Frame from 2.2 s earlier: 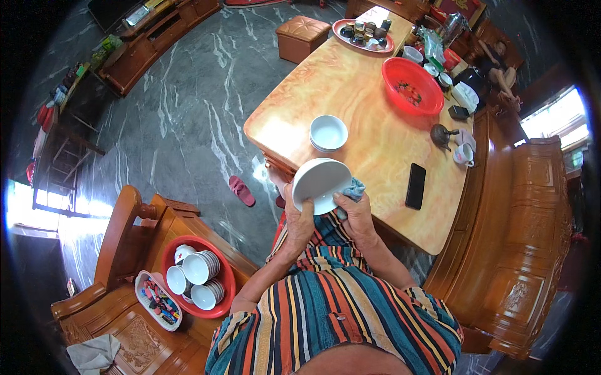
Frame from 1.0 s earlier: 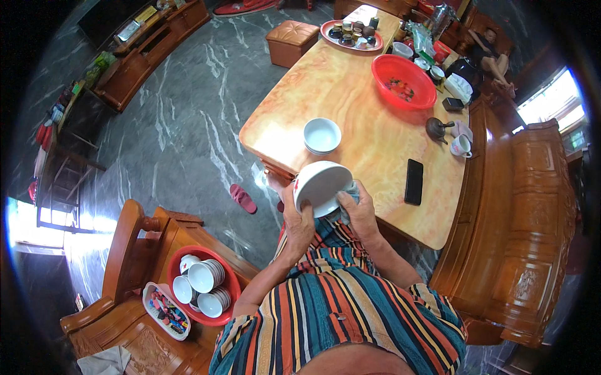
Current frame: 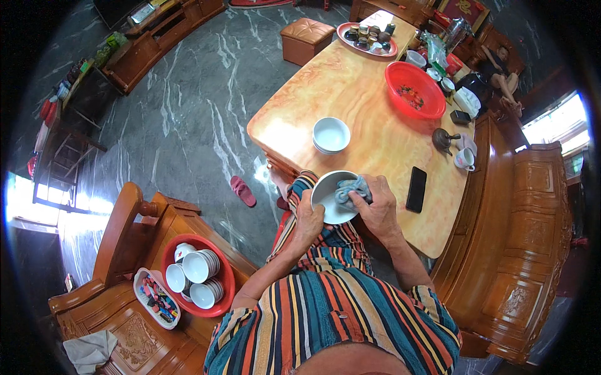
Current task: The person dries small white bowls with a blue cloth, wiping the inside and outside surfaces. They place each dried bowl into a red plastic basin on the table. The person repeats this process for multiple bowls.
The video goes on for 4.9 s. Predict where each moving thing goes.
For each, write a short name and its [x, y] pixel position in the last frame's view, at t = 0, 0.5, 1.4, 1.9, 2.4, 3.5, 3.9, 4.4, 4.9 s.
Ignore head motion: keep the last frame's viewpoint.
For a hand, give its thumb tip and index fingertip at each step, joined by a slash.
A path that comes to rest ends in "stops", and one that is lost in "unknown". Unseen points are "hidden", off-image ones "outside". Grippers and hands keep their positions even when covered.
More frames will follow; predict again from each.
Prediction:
white bowl with red flower pattern: [335, 197] [335, 202] [339, 201] [347, 204] [342, 186] [334, 198] [335, 198] [330, 216] [329, 198]
blue patterned cloth: [352, 192] [352, 176] [349, 177] [353, 192] [354, 198] [355, 202] [353, 206] [344, 221] [350, 201]
left hand: [321, 205]/[323, 195] [326, 212]/[329, 196] [329, 208]/[331, 191] [332, 212]/[333, 201] [327, 199]/[318, 175] [326, 211]/[317, 184] [328, 214]/[319, 183] [335, 224]/[320, 181] [325, 207]/[297, 179]
right hand: [354, 195]/[364, 177] [358, 200]/[358, 184] [345, 222]/[346, 196] [356, 187]/[355, 169] [346, 194]/[348, 181] [343, 194]/[342, 182] [338, 200]/[336, 188] [334, 216]/[335, 195] [335, 197]/[334, 185]

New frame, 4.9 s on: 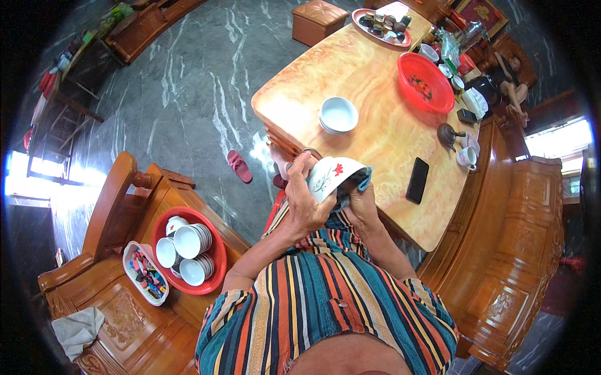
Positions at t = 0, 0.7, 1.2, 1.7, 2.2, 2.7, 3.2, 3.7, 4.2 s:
white bowl with red flower pattern: [335, 177] [335, 193] [331, 186] [330, 177] [328, 196] [306, 189] [207, 216] [180, 278] [187, 269]
blue patterned cloth: [356, 183] [347, 187] [352, 183] [337, 204] [339, 206] [341, 186] [286, 218] [292, 222] [295, 223]
left hand: [331, 186]/[306, 154] [338, 202]/[331, 162] [326, 194]/[310, 157] [323, 187]/[308, 156] [337, 202]/[328, 162] [310, 191]/[288, 162] [219, 206]/[216, 201] [187, 286]/[191, 285] [192, 275]/[197, 279]
right hand: [341, 177]/[340, 165] [342, 191]/[345, 171] [340, 182]/[346, 166] [329, 188]/[329, 175] [334, 195]/[338, 175] [323, 183]/[326, 169] [281, 211]/[280, 206] [291, 215]/[289, 211] [292, 216]/[291, 212]

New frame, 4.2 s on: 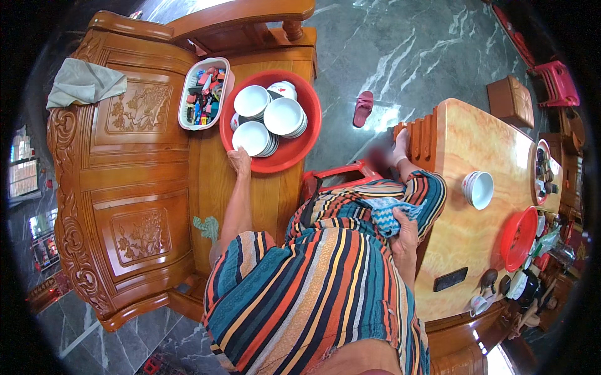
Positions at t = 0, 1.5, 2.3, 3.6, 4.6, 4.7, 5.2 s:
white bowl with red flower pattern: [251, 139] [262, 151] stops
white bowl with red flower pattern: [481, 189] [478, 182] [461, 228] [463, 219] [448, 235] [449, 235] [454, 234]
blue patterned cloth: [390, 215] [431, 261] [483, 264] [437, 236] [452, 233] [452, 235] [428, 246]
left hand: [241, 144]/[240, 151] [470, 167]/[467, 157] [453, 217]/[458, 207] [453, 221]/[466, 204] [448, 232]/[457, 217] [449, 233]/[461, 217] [439, 242]/[467, 225]
right hand: [395, 209]/[396, 204] [452, 278]/[444, 260] [471, 260]/[491, 245] [444, 226]/[443, 218] [453, 231]/[457, 228] [453, 231]/[456, 228] [442, 227]/[445, 218]

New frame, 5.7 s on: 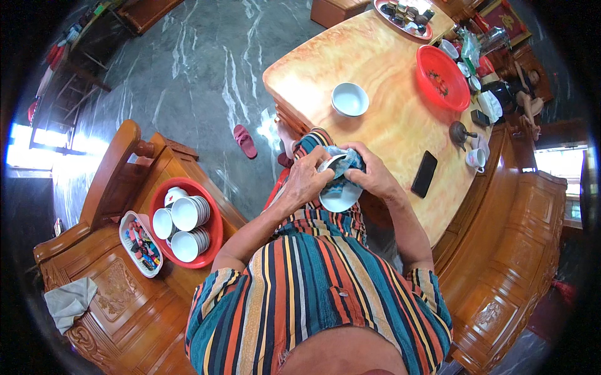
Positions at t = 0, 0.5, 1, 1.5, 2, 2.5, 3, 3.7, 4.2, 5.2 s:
white bowl with red flower pattern: [339, 184] [339, 172] [344, 162] [341, 184] [347, 167] [346, 163] [341, 181] [345, 160] [342, 171] [342, 159]
blue patterned cloth: [346, 163] [352, 170] [344, 191] [348, 175] [357, 178] [345, 194] [351, 166] [342, 197] [352, 163] [337, 198]
left hand: [329, 173]/[327, 163] [334, 174]/[329, 152] [333, 174]/[328, 144] [340, 188]/[340, 144] [339, 180]/[327, 138] [336, 178]/[333, 140] [336, 185]/[336, 141] [337, 174]/[331, 141] [333, 183]/[335, 159] [332, 170]/[325, 142]
right hand: [344, 171]/[344, 150] [344, 161]/[343, 155] [344, 166]/[339, 158] [351, 176]/[344, 159] [353, 165]/[351, 156] [346, 168]/[342, 159] [353, 174]/[346, 152] [344, 164]/[336, 156] [345, 171]/[346, 160] [338, 168]/[329, 160]

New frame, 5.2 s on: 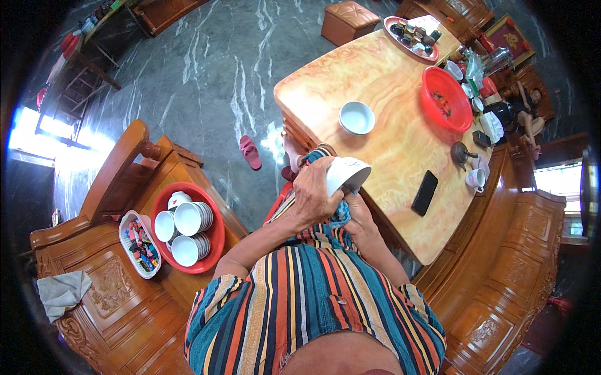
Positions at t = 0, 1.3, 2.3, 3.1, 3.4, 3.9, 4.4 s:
white bowl with red flower pattern: [347, 175] [346, 175] [343, 185] [349, 194] [347, 194] [349, 175] [346, 193]
blue patterned cloth: [340, 213] [344, 205] [355, 184] [355, 187] [357, 181] [342, 210] [356, 187]
left hand: [337, 186]/[332, 159] [335, 182]/[323, 145] [338, 191]/[340, 168] [345, 205]/[350, 159] [341, 198]/[341, 157] [337, 184]/[337, 151] [340, 201]/[346, 162]
right hand: [342, 184]/[334, 175] [349, 176]/[343, 170] [348, 181]/[348, 171] [357, 191]/[357, 174] [353, 189]/[354, 174] [346, 183]/[339, 177] [352, 192]/[353, 176]

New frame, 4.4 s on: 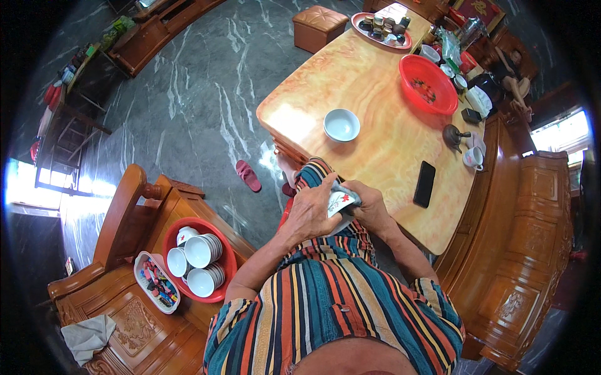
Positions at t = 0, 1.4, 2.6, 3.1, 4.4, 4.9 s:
white bowl with red flower pattern: [340, 204] [340, 201] [340, 200] [339, 187] [337, 185] [346, 193]
blue patterned cloth: [349, 196] [345, 194] [348, 189] [348, 206] [341, 214] [354, 180]
left hand: [336, 213]/[334, 174] [339, 212]/[333, 171] [336, 206]/[337, 186] [332, 197]/[329, 175] [327, 196]/[311, 163] [339, 206]/[334, 164]
right hand: [347, 202]/[344, 186] [348, 200]/[342, 184] [345, 199]/[345, 184] [341, 186]/[339, 179] [335, 188]/[332, 179] [347, 191]/[348, 179]

